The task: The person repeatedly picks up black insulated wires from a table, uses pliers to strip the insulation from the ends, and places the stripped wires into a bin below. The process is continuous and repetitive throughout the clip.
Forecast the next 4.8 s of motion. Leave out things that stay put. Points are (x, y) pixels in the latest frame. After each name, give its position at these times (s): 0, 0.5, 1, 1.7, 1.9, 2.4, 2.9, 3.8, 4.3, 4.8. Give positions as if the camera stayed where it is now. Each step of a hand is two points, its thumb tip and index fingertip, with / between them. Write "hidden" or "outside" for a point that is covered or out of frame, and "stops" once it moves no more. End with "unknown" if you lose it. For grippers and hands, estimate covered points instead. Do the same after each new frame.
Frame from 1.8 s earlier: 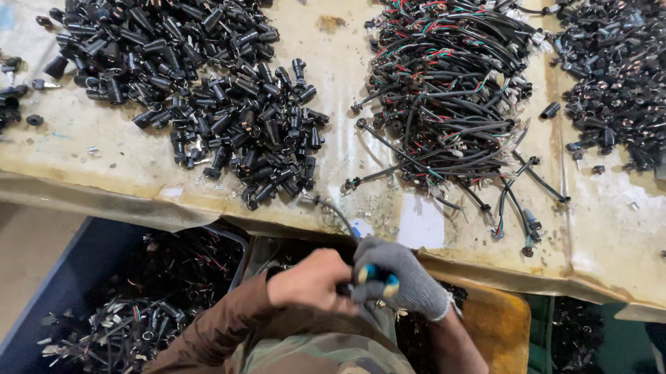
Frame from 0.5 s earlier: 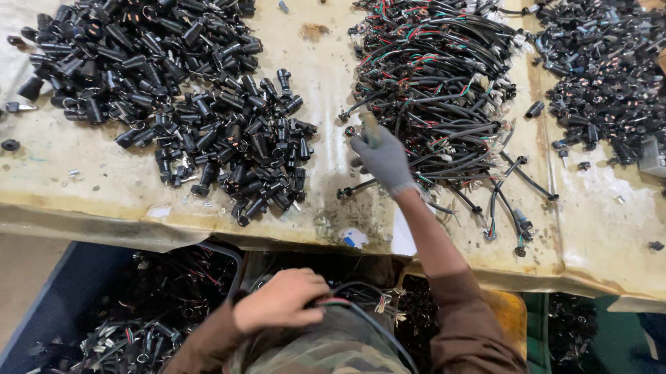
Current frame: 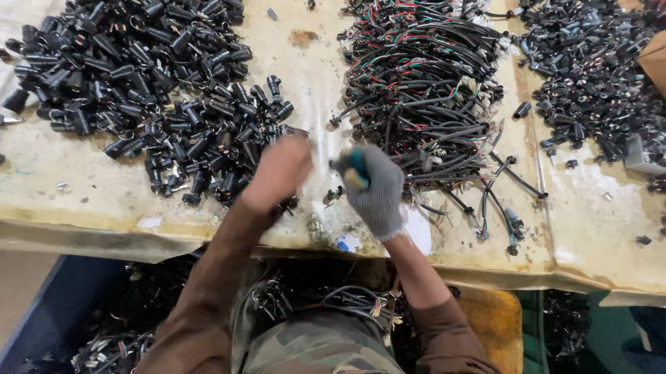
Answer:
blue-handled pliers: (355, 169) (363, 218) (363, 213) (383, 268) (415, 282) (367, 274) (437, 302) (351, 204) (348, 224) (353, 224)
black cylindrical switch housing: hidden hidden (316, 135) (336, 246) (342, 267) (334, 283) (359, 330) hidden hidden hidden
black sleeved cable: hidden (418, 173) (417, 173) (410, 206) (412, 203) (384, 224) (369, 257) (339, 310) hidden hidden
black cylindrical switch housing: hidden hidden hidden hidden hidden hidden hidden hidden (302, 144) (295, 178)
left hand: (307, 161)/(308, 156) (295, 154)/(298, 151) (332, 146)/(318, 128) (339, 233)/(348, 240) (356, 287)/(358, 271) (347, 295)/(344, 275) (371, 348)/(372, 328) (309, 305)/(302, 291) (311, 166)/(303, 154) (318, 186)/(306, 169)
right hand: (341, 161)/(347, 159) (366, 232)/(370, 211) (355, 222)/(367, 215) (361, 266)/(369, 258) (369, 274)/(381, 261) (344, 284)/(355, 268) (442, 311)/(415, 322) (346, 213)/(349, 196) (343, 233)/(352, 209) (346, 235)/(354, 211)

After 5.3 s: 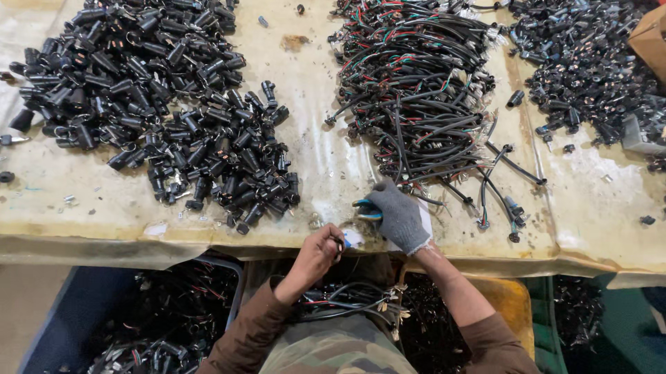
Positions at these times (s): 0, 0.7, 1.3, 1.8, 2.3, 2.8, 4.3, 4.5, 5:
blue-handled pliers: (367, 210) (365, 250) (376, 266) (387, 299) (380, 266) (520, 307) (412, 231) (398, 214) (430, 181)
black cylindrical switch housing: (337, 246) (335, 266) (334, 266) (346, 277) (342, 271) (329, 271) hidden hidden (287, 224)
black sleeved cable: (400, 151) (330, 202) (330, 219) (351, 205) (331, 229) (486, 204) hidden hidden hidden
bunch of black cables: hidden hidden hidden hidden hidden (423, 159) (421, 172) (428, 170) (406, 160)
left hand: (335, 242)/(345, 241) (347, 278)/(333, 262) (345, 287)/(344, 266) (350, 294)/(342, 273) (348, 289)/(334, 267) (348, 278)/(340, 275) (406, 203)/(404, 186) (443, 145)/(427, 130) (301, 227)/(296, 219)
right hand: (368, 214)/(369, 204) (344, 264)/(346, 246) (343, 271)/(354, 253) (375, 289)/(358, 279) (349, 270)/(357, 257) (470, 262)/(502, 264) (394, 227)/(413, 209) (393, 224)/(403, 197) (414, 169)/(418, 168)

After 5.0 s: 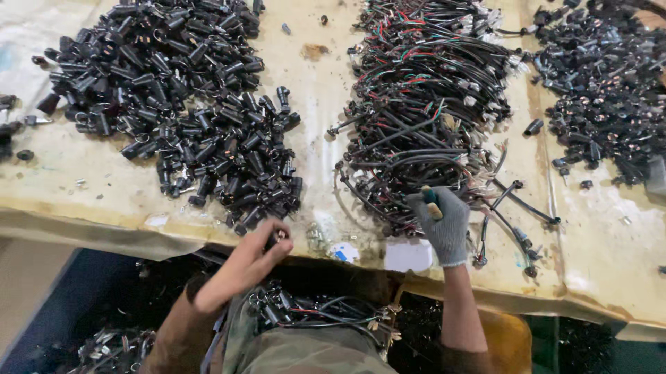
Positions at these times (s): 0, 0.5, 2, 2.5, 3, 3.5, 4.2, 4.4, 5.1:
blue-handled pliers: (431, 204) (326, 163) (343, 232) (410, 221) (361, 257) (361, 260) (416, 318) (430, 256) (403, 195)
black cylindrical switch housing: (278, 237) (287, 290) (278, 282) (303, 258) (330, 271) (330, 266) (349, 315) (322, 322) hidden
black sleeved cable: hidden hidden hidden (354, 192) (327, 211) (312, 237) (355, 257) (357, 274) hidden
left hand: (292, 242)/(288, 232) (296, 296)/(301, 275) (272, 281)/(287, 283) (316, 270)/(324, 251) (340, 291)/(329, 273) (338, 276)/(324, 263) (366, 334)/(365, 314) (330, 334)/(334, 320) (288, 270)/(287, 251)
right hand: (415, 190)/(419, 189) (324, 167)/(331, 158) (343, 238)/(343, 222) (383, 210)/(381, 214) (345, 277)/(343, 256) (336, 256)/(336, 252) (383, 320)/(381, 318) (397, 249)/(397, 253) (385, 187)/(397, 176)

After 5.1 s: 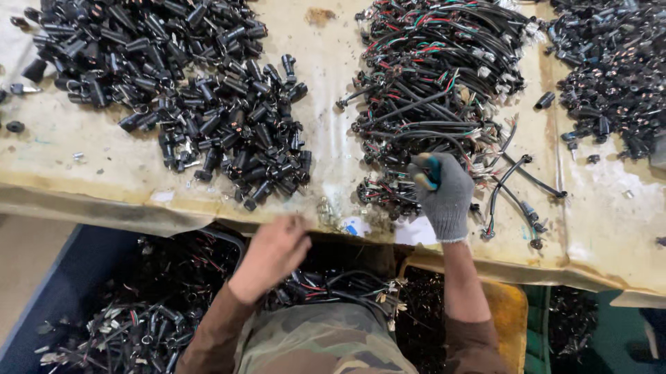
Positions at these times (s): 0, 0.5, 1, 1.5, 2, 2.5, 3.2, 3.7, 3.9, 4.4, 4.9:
blue-handled pliers: (428, 172) (367, 141) (348, 197) (346, 200) (398, 218) (375, 255) (458, 284) (397, 281) (391, 300) (387, 286) (466, 301)
black cylindrical switch housing: hidden hidden (318, 151) (324, 205) (333, 234) (342, 260) (369, 312) (363, 287) (359, 297) (360, 290) (374, 320)
black sleeved cable: hidden hidden (444, 158) (396, 148) (395, 162) (338, 208) (355, 243) (346, 228) (344, 239) (343, 225) (363, 247)
left hand: (307, 244)/(306, 226) (301, 196)/(299, 175) (326, 161)/(316, 143) (345, 217)/(321, 195) (351, 247)/(350, 232) (357, 275)/(351, 255) (382, 322)/(374, 310) (376, 301)/(357, 286) (368, 311)/(349, 296) (370, 301)/(351, 289) (382, 324)/(374, 311)
right hand: (410, 164)/(423, 154) (375, 148)/(376, 139) (345, 202)/(348, 193) (346, 207)/(348, 193) (356, 217)/(366, 205) (351, 255)/(365, 247) (453, 309)/(428, 313) (372, 286)/(377, 267) (369, 301)/(374, 280) (370, 286)/(373, 272) (477, 325)/(442, 307)

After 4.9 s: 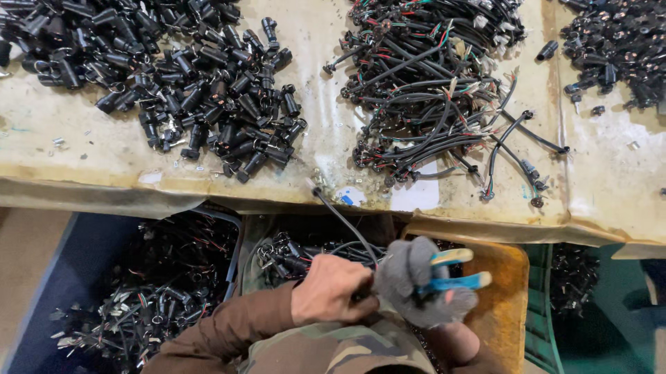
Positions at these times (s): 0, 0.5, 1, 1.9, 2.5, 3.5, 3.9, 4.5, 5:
blue-handled pliers: (450, 272) (435, 297) (369, 153) (381, 220) (354, 238) (419, 241) (342, 145) (359, 223) (345, 235)
black sleeved cable: (347, 222) (350, 220) (352, 273) hidden hidden hidden hidden hidden hidden
black cylindrical switch housing: hidden hidden hidden (290, 126) (327, 239) (349, 272) (303, 258) hidden hidden
black sleeved cable: hidden hidden hidden (417, 131) (328, 156) (338, 216) (352, 268) hidden hidden
left hand: (369, 298)/(361, 285) (378, 304)/(371, 285) (304, 286)/(315, 268) (297, 138)/(293, 122) (335, 254)/(331, 237) (357, 288)/(357, 267) (300, 284)/(310, 262) (326, 210)/(325, 183) (323, 227)/(319, 203)
right hand: (460, 296)/(427, 279) (420, 310)/(405, 303) (361, 159)/(375, 149) (347, 212)/(352, 205) (345, 242)/(339, 222) (410, 252)/(393, 254) (340, 145)/(354, 139) (337, 209)/(338, 199) (334, 226)/(331, 210)

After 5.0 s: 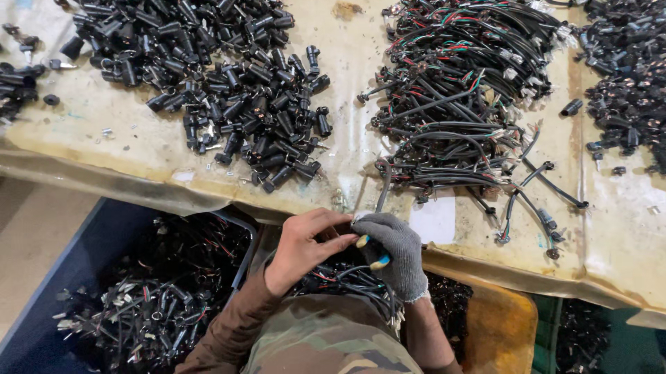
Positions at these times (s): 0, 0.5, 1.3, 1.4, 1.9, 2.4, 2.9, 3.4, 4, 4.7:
blue-handled pliers: (371, 251) (368, 247) (379, 236) (376, 235) (403, 245) (381, 201) (429, 219) (396, 244) (464, 282) (470, 190)
black sleeved cable: (385, 189) (381, 188) (386, 190) (383, 190) (386, 197) (425, 169) (420, 181) (366, 194) (415, 230) (378, 332)
black cylindrical switch housing: hidden hidden (330, 120) (330, 120) (330, 120) (337, 118) (364, 201) (361, 259) (380, 284) (329, 309)
left hand: (351, 241)/(350, 218) (346, 238)/(343, 220) (351, 244)/(355, 228) (351, 244)/(356, 227) (367, 249)/(373, 233) (336, 130)/(346, 117) (357, 200)/(384, 194) (364, 273)/(358, 258) (384, 299)/(390, 273) (323, 321)/(347, 323)
right hand: (361, 242)/(361, 225) (348, 241)/(355, 223) (359, 240)/(360, 224) (357, 238)/(360, 224) (376, 241)/(380, 228) (382, 204)/(386, 189) (402, 215)/(410, 210) (372, 252)/(375, 236) (480, 298)/(453, 273) (423, 182)/(430, 186)

